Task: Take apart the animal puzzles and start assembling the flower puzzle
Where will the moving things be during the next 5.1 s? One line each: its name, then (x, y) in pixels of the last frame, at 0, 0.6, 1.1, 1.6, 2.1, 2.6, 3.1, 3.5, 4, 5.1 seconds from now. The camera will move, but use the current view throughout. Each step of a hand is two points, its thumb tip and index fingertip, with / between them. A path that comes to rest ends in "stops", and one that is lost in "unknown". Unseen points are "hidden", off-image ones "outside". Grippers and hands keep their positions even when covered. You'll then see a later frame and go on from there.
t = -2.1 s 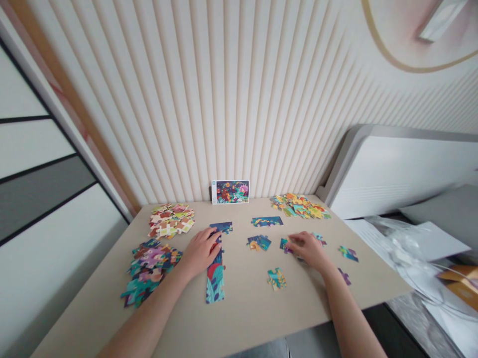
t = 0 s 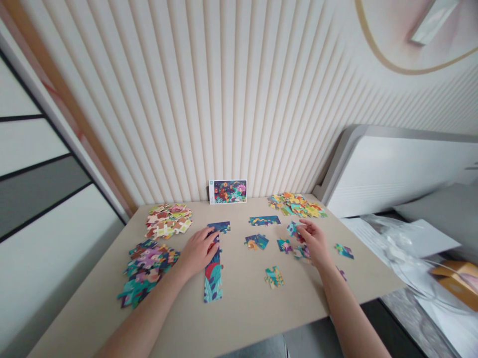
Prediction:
pink flower puzzle piece: hidden hidden hidden hidden (319, 244) (342, 248) (346, 260) (338, 261) stops
teal and purple puzzle piece with white flower: (305, 252) (305, 252) (305, 252) (305, 252) (305, 252) (305, 252) (305, 252) (305, 252) (305, 252) (319, 261)
right hand: (299, 226)/(299, 222) (295, 228)/(296, 221) (306, 230)/(306, 224) (316, 254)/(316, 248) (325, 246)/(324, 241) (350, 249)/(350, 245) (353, 262)/(351, 257) (350, 266)/(348, 258) (325, 272)/(327, 261) (324, 264)/(323, 252)

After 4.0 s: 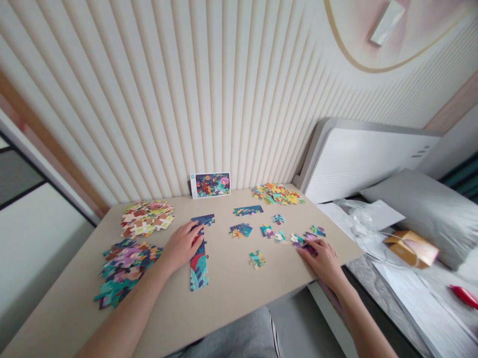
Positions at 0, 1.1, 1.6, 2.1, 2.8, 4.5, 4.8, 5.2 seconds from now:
teal and purple puzzle piece with white flower: (297, 239) (294, 239) (296, 238) (292, 236) (286, 236) (288, 212) (279, 206) (255, 206)
right hand: (302, 250)/(304, 240) (300, 242)/(300, 233) (302, 241)/(301, 233) (298, 239)/(296, 233) (293, 239)/(290, 232) (296, 210)/(291, 205) (285, 206)/(280, 204) (263, 204)/(258, 206)

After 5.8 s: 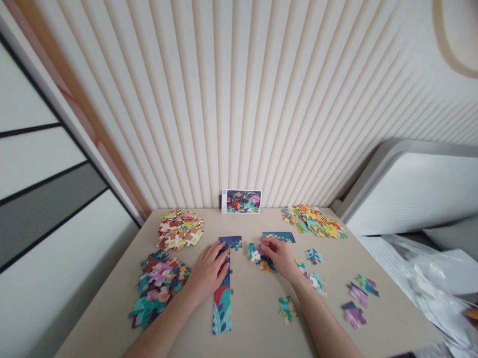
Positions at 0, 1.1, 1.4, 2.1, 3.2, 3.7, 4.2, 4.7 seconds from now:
teal and purple puzzle piece with white flower: (255, 255) (248, 257) (246, 258) (249, 248) (248, 251) (246, 265) (256, 280) (321, 304)
right hand: (263, 245)/(260, 241) (255, 259)/(249, 249) (246, 266)/(244, 248) (255, 256)/(250, 244) (255, 260)/(249, 250) (246, 277)/(243, 260) (252, 298)/(253, 270) (318, 313)/(321, 300)

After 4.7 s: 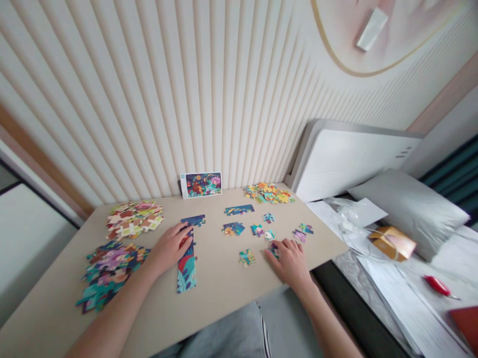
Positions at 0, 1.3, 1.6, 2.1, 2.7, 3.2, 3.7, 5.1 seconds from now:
pink flower puzzle piece: (300, 236) (300, 236) (300, 236) (300, 236) (298, 235) (304, 232) (303, 230) (247, 218)
right hand: (268, 252)/(271, 244) (311, 229)/(313, 229) (309, 229)/(309, 226) (304, 232)/(305, 229) (297, 237)/(297, 233) (308, 232)/(307, 226) (306, 230)/(306, 223) (251, 215)/(249, 213)

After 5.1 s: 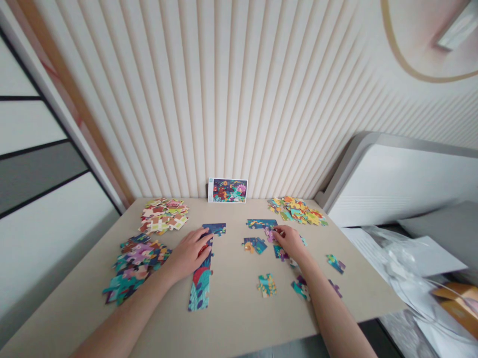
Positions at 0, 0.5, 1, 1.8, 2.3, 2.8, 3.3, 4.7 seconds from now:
pink flower puzzle piece: (270, 235) (268, 235) (270, 234) (269, 231) (265, 232) (265, 234) (274, 240) (268, 255)
right hand: (275, 233)/(273, 230) (270, 234)/(269, 231) (270, 238)/(272, 235) (273, 232)/(272, 225) (267, 233)/(268, 230) (268, 234)/(271, 233) (277, 231)/(274, 233) (270, 241)/(267, 239)

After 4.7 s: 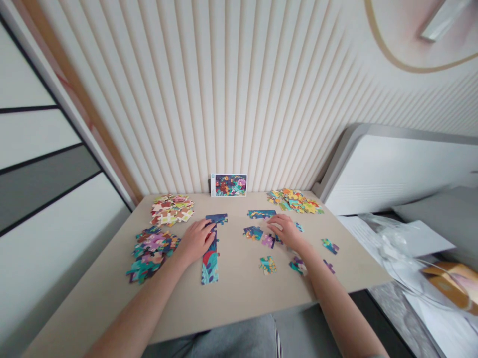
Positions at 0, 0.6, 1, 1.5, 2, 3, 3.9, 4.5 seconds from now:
pale mint and white puzzle piece: (293, 246) (293, 246) (293, 246) (293, 246) (294, 246) (257, 271) (257, 274) (264, 272)
teal and magenta puzzle piece: (280, 238) (280, 238) (280, 238) (280, 238) (280, 238) (283, 238) (295, 244) (295, 244)
left hand: (214, 233)/(218, 225) (215, 255)/(221, 249) (208, 285)/(214, 268) (208, 285)/(214, 268) (208, 285)/(215, 268) (207, 284)/(215, 268) (258, 282)/(260, 273) (261, 281)/(269, 272)
right hand: (269, 227)/(267, 226) (276, 284)/(267, 272) (284, 285)/(277, 272) (307, 256)/(303, 248) (301, 250)/(296, 244) (284, 244)/(283, 232) (286, 273)/(278, 259) (283, 281)/(273, 276)

